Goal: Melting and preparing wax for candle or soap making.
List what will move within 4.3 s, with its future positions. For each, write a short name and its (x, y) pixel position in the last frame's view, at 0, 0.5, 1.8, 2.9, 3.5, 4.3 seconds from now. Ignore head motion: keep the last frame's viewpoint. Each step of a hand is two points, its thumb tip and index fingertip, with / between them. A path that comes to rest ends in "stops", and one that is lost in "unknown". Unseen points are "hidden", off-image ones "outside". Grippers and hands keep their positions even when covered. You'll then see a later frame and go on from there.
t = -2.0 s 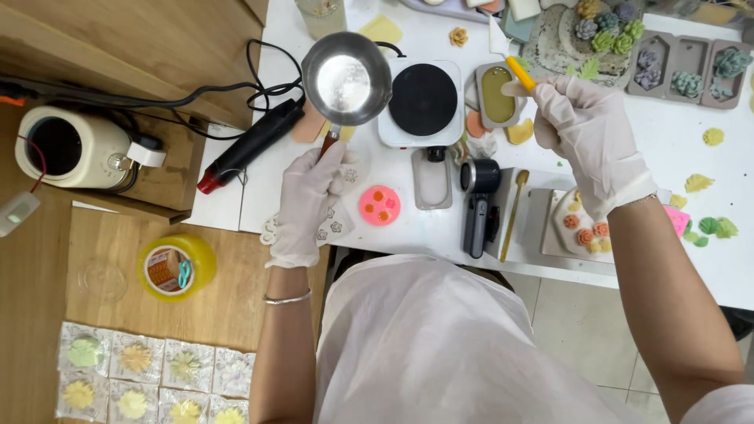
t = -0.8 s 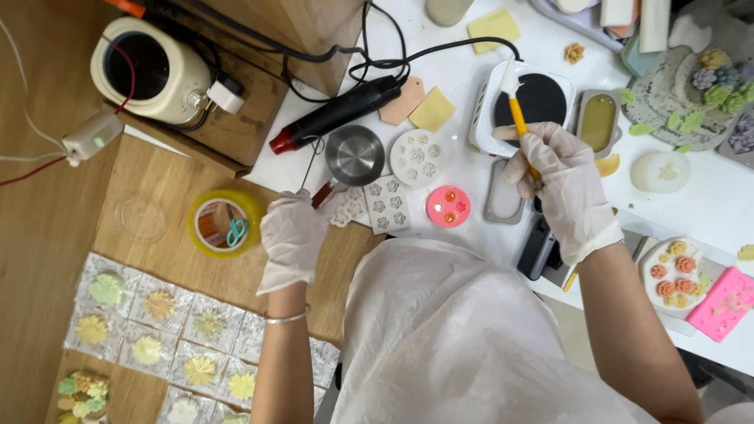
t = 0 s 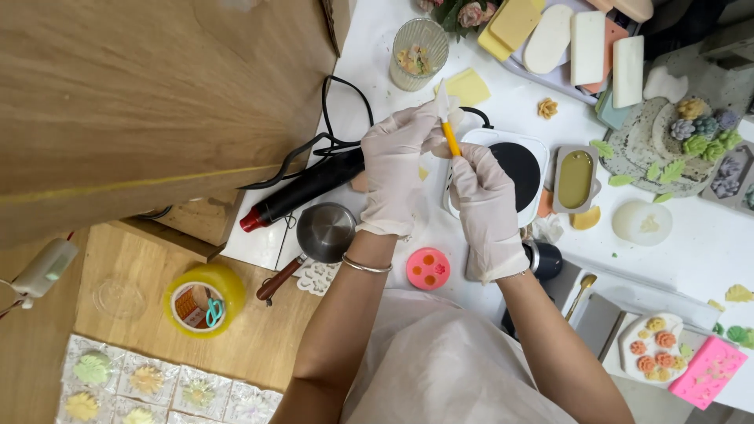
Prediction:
small steel saucepan with wooden handle: (326, 233) (326, 233) (326, 233) (326, 233) (326, 233) (337, 274)
yellow-handled spatula knife: (450, 135) (452, 103) (449, 93) (471, 56) (486, 236) (490, 347)
left hand: (432, 112)/(436, 110) (432, 75)/(434, 85) (443, 63)/(447, 53) (395, 18)/(423, 53) (308, 284)/(269, 257) (316, 325)/(325, 305)
right hand: (458, 162)/(444, 156) (456, 137)/(448, 129) (460, 126)/(438, 123) (474, 75)/(473, 67) (488, 242)/(497, 227) (528, 283)/(531, 276)

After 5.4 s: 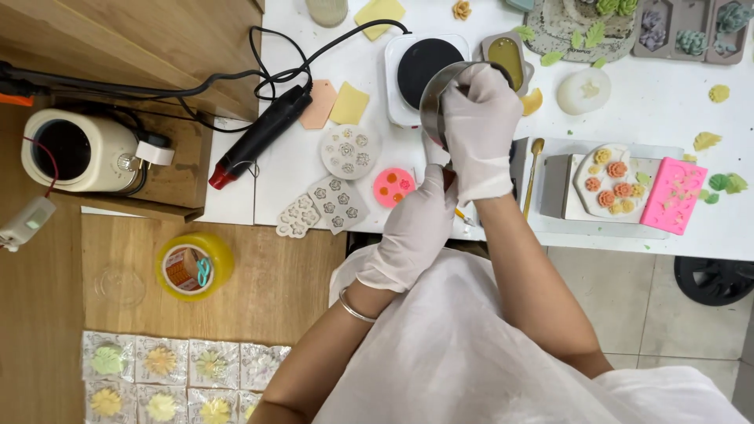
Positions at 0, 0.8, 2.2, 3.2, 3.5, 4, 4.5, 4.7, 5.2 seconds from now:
small steel saucepan with wooden handle: (443, 104) (471, 121) (467, 130) (459, 134) (423, 115) (451, 123) (478, 113) (479, 107) (492, 103)
crumpled white tissue: hidden (464, 135) (486, 140) (482, 161) (501, 159) (441, 140) (494, 99) (472, 95) (510, 86)
left hand: (447, 193)/(439, 169) (435, 190)/(440, 175) (438, 179)/(411, 183) (431, 190)/(416, 181) (417, 179)/(398, 178) (419, 197)/(437, 176) (442, 191)/(461, 174) (452, 187)/(459, 171) (477, 169)/(460, 172)
right hand: (454, 87)/(460, 86) (473, 166)/(457, 148) (509, 164)/(487, 132) (497, 180)/(484, 166) (489, 187)/(478, 163) (445, 147)/(439, 141) (482, 131)/(483, 113) (463, 105)/(465, 92) (514, 127)/(517, 114)

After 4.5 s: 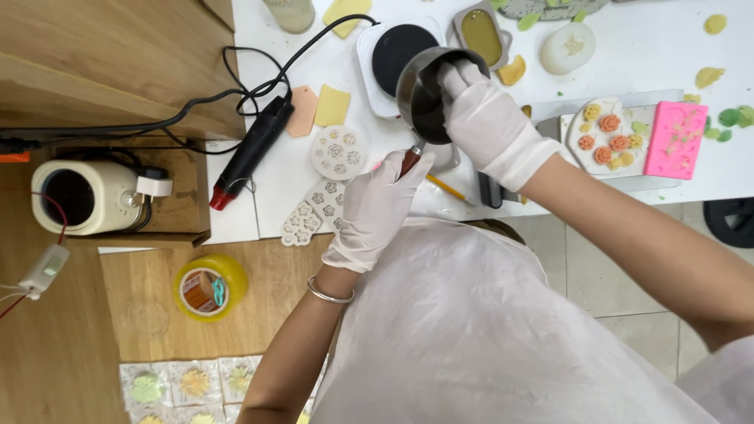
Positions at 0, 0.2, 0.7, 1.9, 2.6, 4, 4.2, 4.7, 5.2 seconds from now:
small steel saucepan with wooden handle: (436, 94) (436, 89) (444, 84) (435, 94) (428, 71) (440, 149) (431, 159) (369, 107) (421, 60)
crumpled white tissue: (449, 78) (421, 79) (458, 65) (462, 103) (520, 55) (451, 141) (451, 137) (498, 127) (531, 67)
left hand: (410, 179)/(426, 158) (419, 172)/(424, 156) (435, 151)/(423, 157) (408, 163)/(406, 129) (415, 123)/(422, 129) (441, 200)/(428, 199) (434, 206)/(422, 202) (380, 154)/(381, 162) (426, 104)/(424, 112)
right hand: (442, 112)/(440, 94) (414, 89)/(414, 76) (470, 102)/(471, 89) (456, 104)/(451, 91) (526, 55)/(527, 33) (447, 153)/(443, 151) (449, 156)/(449, 150) (487, 128)/(488, 130) (532, 65)/(532, 64)

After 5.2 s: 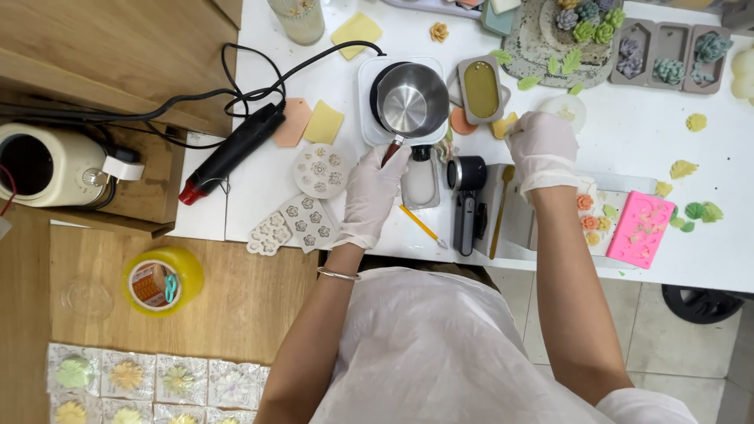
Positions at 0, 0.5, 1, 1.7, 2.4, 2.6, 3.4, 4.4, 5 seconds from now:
small steel saucepan with wooden handle: (411, 101) (431, 113) (437, 120) (405, 101) (388, 110) stops
crumpled white tissue: (515, 127) (432, 102) (424, 131) (508, 154) (468, 146) stops
left hand: (406, 151)/(404, 155) (417, 195)/(430, 170) (414, 204)/(426, 178) (395, 146)/(391, 160) (285, 217)/(283, 205) (295, 237)/(291, 226) (309, 260)/(299, 243) (282, 236)/(292, 213) (237, 219)/(238, 187)
right hand: (514, 128)/(515, 127) (440, 112)/(434, 99) (432, 148)/(427, 142) (510, 155)/(513, 144) (413, 249)/(419, 247) (415, 252)/(422, 253) (406, 230)/(417, 226) (348, 274)/(354, 265) (273, 321)/(283, 307)

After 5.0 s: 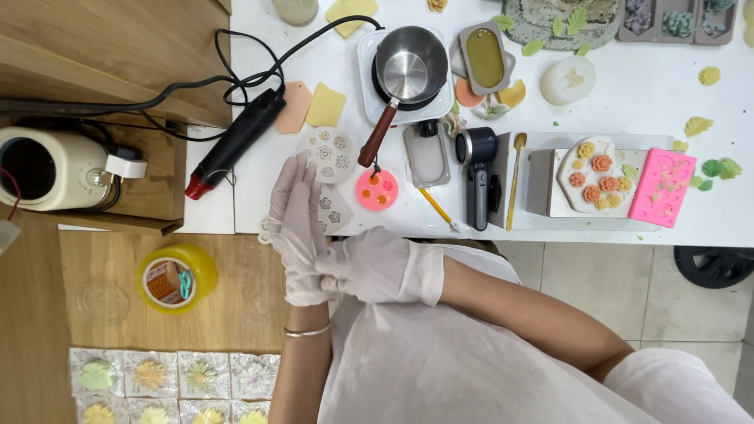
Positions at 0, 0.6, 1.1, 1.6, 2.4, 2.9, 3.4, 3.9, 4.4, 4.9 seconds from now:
peach wax tablet: (293, 107) (302, 98) (319, 88) (424, 138) (444, 233) (426, 193) (389, 155) (385, 147) (416, 196) (418, 191)
peach wax piece with hole: hidden hidden hidden hidden hidden hidden (472, 9) (413, 11) (538, 90) (562, 99)
left hand: (288, 186)/(281, 156) (319, 116)/(299, 120) (326, 104)/(306, 107) (416, 141)/(411, 113) (489, 221)/(487, 215) (460, 190)/(468, 186) (418, 137)/(413, 149) (401, 96)/(402, 102) (471, 179)/(461, 191) (451, 162)/(449, 190)
right hand: (329, 290)/(336, 276) (438, 215)/(431, 201) (445, 193)/(438, 181) (448, 87)/(429, 124) (443, 173)/(445, 208) (420, 152)/(411, 185) (468, 45)/(454, 88) (424, 58)/(423, 85) (440, 145)/(443, 185) (450, 131)/(436, 168)

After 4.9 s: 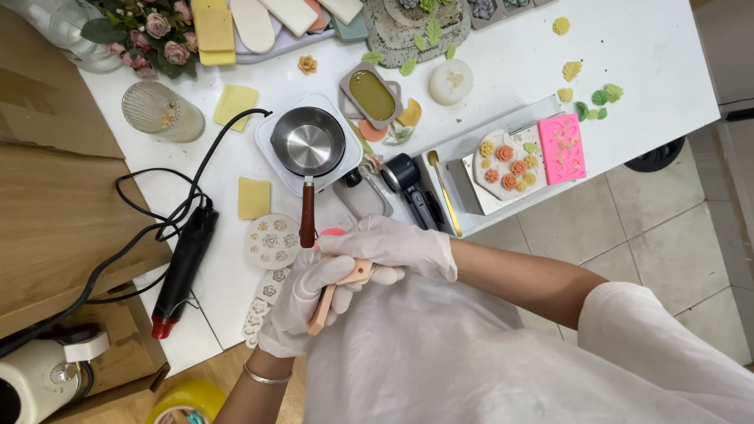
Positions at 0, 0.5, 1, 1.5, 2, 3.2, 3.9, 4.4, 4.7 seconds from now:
peach wax tablet: (322, 310) (345, 288) (321, 292) (305, 270) (183, 251) hidden (134, 344) stops
peach wax piece with hole: (358, 272) (285, 191) (245, 202) stops
small peach wax piece: hidden (300, 274) (256, 288) (250, 186) (229, 183) stops
left hand: (343, 260)/(355, 283) (331, 235)/(351, 242) (314, 245)/(329, 240) (288, 269)/(284, 244) (159, 266)/(155, 249) (138, 235)/(108, 228) (432, 210)/(414, 202) (420, 197)/(393, 192) (444, 231)/(416, 219)
right hand: (327, 237)/(332, 271) (295, 149)/(315, 177) (323, 230)/(319, 227) (290, 145)/(304, 143) (319, 181)/(314, 174) (321, 163)/(328, 161) (347, 50)/(326, 0) (359, 45)/outside (363, 64)/(353, 17)

